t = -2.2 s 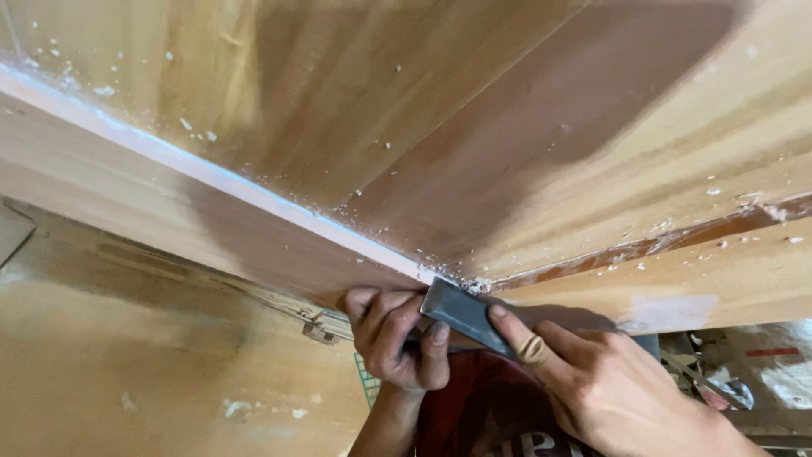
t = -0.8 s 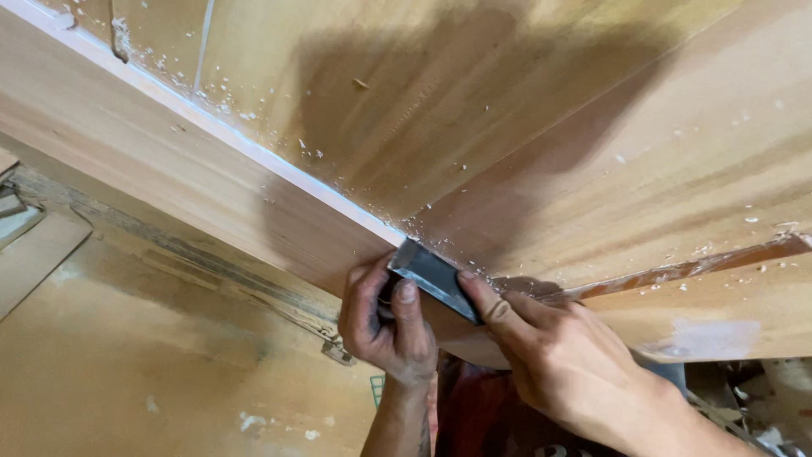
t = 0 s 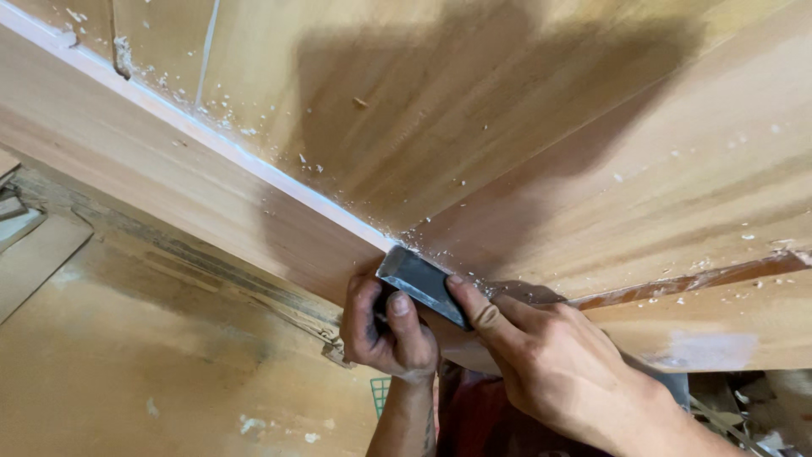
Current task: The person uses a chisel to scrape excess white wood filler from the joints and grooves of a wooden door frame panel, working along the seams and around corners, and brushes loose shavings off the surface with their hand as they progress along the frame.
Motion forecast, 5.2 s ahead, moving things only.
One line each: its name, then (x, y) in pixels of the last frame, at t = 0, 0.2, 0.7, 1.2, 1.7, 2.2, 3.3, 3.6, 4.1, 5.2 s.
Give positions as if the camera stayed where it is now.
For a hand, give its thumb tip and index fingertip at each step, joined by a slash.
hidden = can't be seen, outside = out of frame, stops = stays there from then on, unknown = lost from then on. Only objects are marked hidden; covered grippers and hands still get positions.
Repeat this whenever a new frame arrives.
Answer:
chisel with black and yellow handle: (450, 302) (442, 301) (432, 304) (431, 289) (414, 278) (372, 250) (417, 256) (437, 248) (373, 199) (316, 167)
left hand: (399, 294)/(391, 269) (397, 295)/(388, 266) (380, 297)/(366, 260) (404, 296)/(387, 256) (406, 296)/(384, 256) (404, 305)/(394, 260) (309, 257)/(303, 206) (315, 176)/(311, 168) (238, 148)/(220, 136) (189, 133)/(156, 108)
right hand: (504, 352)/(462, 286) (493, 355)/(458, 283) (474, 348)/(436, 266) (491, 340)/(450, 272) (451, 321)/(423, 252) (426, 295)/(385, 222) (443, 292)/(400, 208) (505, 308)/(475, 204) (466, 247)/(444, 179) (417, 225)/(408, 161)

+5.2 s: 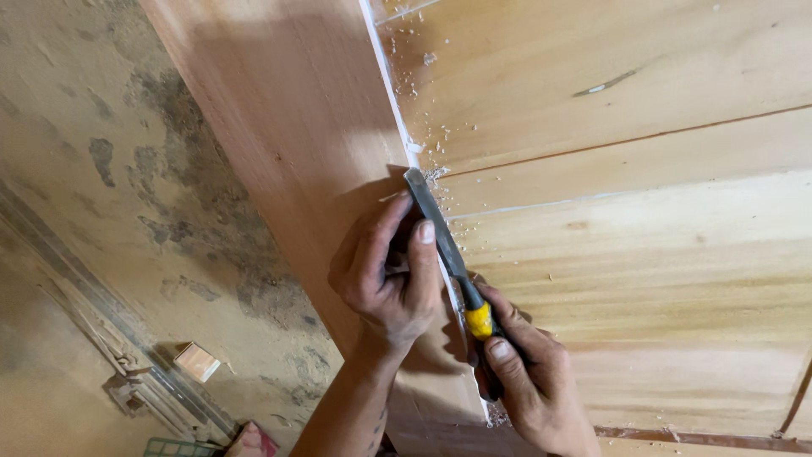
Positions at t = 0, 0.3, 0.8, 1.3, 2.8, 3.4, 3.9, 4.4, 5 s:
chisel with black and yellow handle: (461, 277) (456, 254) (451, 233) (438, 163) (456, 143) (447, 154) (443, 117) (425, 82) (420, 82)
left hand: (422, 226)/(406, 198) (421, 212)/(403, 170) (424, 213)/(408, 175) (413, 210)/(405, 165) (392, 91)/(389, 34) (383, 105)/(384, 52) (382, 100)/(380, 43) (378, 99)/(376, 42) (354, 99)/(345, 59)
right hand: (492, 340)/(484, 287) (492, 325)/(480, 275) (482, 290)/(469, 238) (473, 246)/(452, 197) (465, 238)/(483, 172) (461, 254)/(480, 187) (455, 216)/(471, 139) (433, 171)/(452, 84) (442, 194)/(470, 116)

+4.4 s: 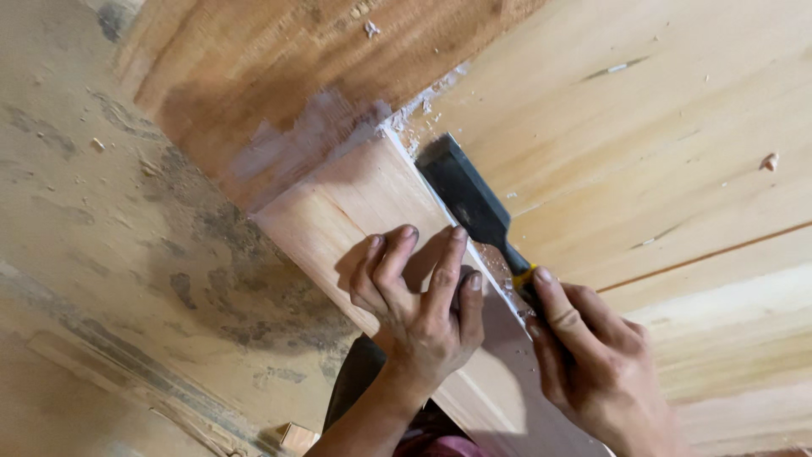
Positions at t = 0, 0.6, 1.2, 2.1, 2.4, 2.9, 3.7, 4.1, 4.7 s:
chisel with black and yellow handle: (505, 249) (491, 235) (492, 288) (491, 276) (486, 275) (477, 268) (459, 252) (513, 203) (650, 270)
left hand: (474, 272)/(461, 233) (459, 281)/(441, 252) (421, 218)/(382, 185) (423, 207)/(380, 182) (424, 205)/(377, 184) (421, 210)/(375, 188) (400, 207)/(371, 187) (386, 201)/(364, 180) (375, 106)/(372, 84)
right hand: (531, 310)/(532, 256) (539, 320)/(543, 256) (550, 345)/(535, 288) (555, 336)/(537, 300) (549, 335)/(530, 289) (535, 325)/(512, 273) (505, 312)/(486, 266) (587, 275)/(574, 228) (611, 386)/(627, 318)

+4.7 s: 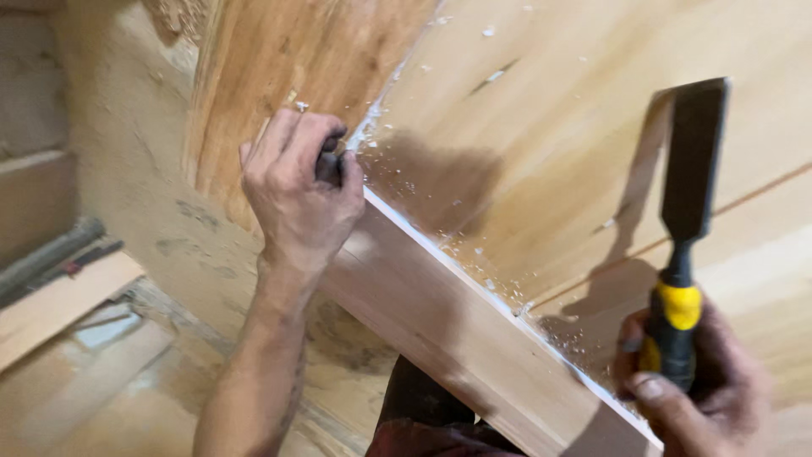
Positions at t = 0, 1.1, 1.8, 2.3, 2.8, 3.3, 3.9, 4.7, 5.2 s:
chisel with black and yellow handle: (683, 251) (291, 276) (266, 261) (277, 239) (268, 254) (273, 251) (280, 228) (289, 239) (292, 218)
left hand: (346, 153)/(333, 139) (307, 202)/(314, 163) (293, 196)/(295, 157) (301, 175)/(296, 146) (293, 189)/(290, 154) (302, 183)/(299, 148) (306, 162)/(304, 133) (299, 173)/(295, 139) (311, 149)/(306, 117)
right hand: (650, 389)/(668, 310) (246, 361)/(301, 319) (206, 326)/(269, 290) (216, 315)/(274, 283) (211, 326)/(271, 293) (217, 314)/(277, 279) (222, 286)/(282, 257) (240, 305)/(294, 269) (232, 281)/(291, 253)

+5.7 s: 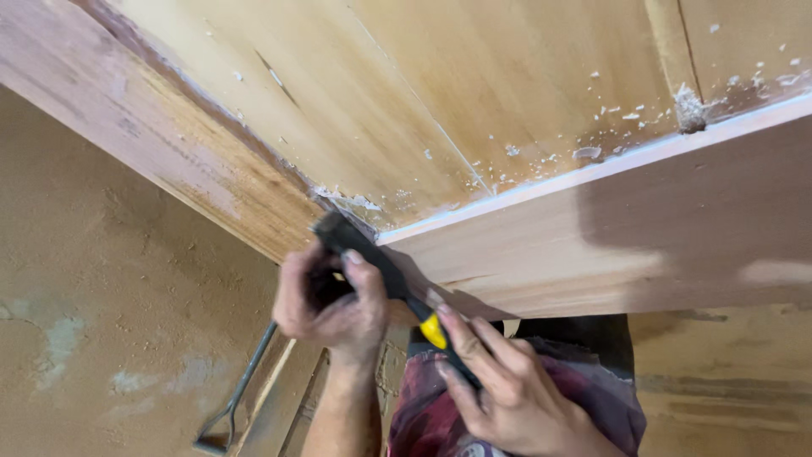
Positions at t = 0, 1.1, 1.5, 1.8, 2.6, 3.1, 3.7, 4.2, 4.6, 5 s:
chisel with black and yellow handle: (411, 301) (408, 283) (389, 264) (343, 231) (336, 220) (319, 215) (317, 205) (162, 85) (626, 138) (659, 217)
left hand: (347, 250)/(325, 242) (346, 235)/(321, 228) (322, 217)/(297, 206) (264, 175)/(242, 169) (260, 160)/(231, 147) (227, 151)/(202, 138) (239, 144)/(206, 129) outside (329, 213)/(316, 198) (151, 152)/(111, 115)
right hand: (440, 363)/(439, 298) (450, 354)/(443, 285) (433, 337)/(426, 269) (390, 316)/(383, 240) (382, 302)/(371, 223) (357, 295)/(350, 214) (360, 289)/(351, 209) (242, 204)/(217, 92) (588, 274)/(654, 179) (687, 322)/(731, 241)

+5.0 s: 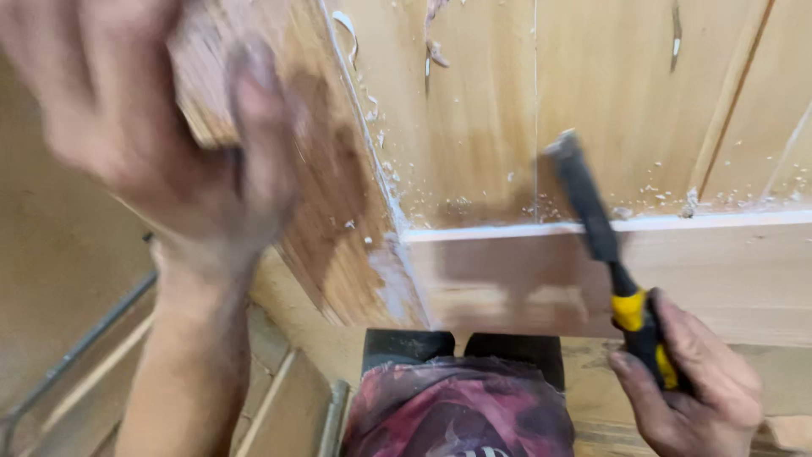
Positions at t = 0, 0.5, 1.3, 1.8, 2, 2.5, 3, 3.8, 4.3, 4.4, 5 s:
chisel with black and yellow handle: (617, 269) (574, 237) (580, 159) (567, 187) (558, 187) (557, 176) (554, 182) (569, 177) (561, 192) (573, 189) (546, 200)
left hand: (269, 77)/(258, 24) (432, 259)/(412, 255) (459, 233)/(425, 240) (525, 231)/(464, 201) (523, 234)/(463, 204) (524, 224)/(463, 192) (521, 224)/(464, 190) (507, 242)/(453, 206) (506, 239)/(457, 206) (503, 248)/(454, 211) (515, 250)/(456, 211)
right hand: (620, 346)/(663, 293) (672, 255)/(634, 225) (694, 210)/(642, 160) (663, 224)/(603, 187) (657, 220)/(597, 189) (674, 217)/(612, 184) (641, 207)/(584, 174) (686, 197)/(628, 162) (667, 227)/(612, 201) (680, 227)/(622, 199) (657, 226)/(607, 189)

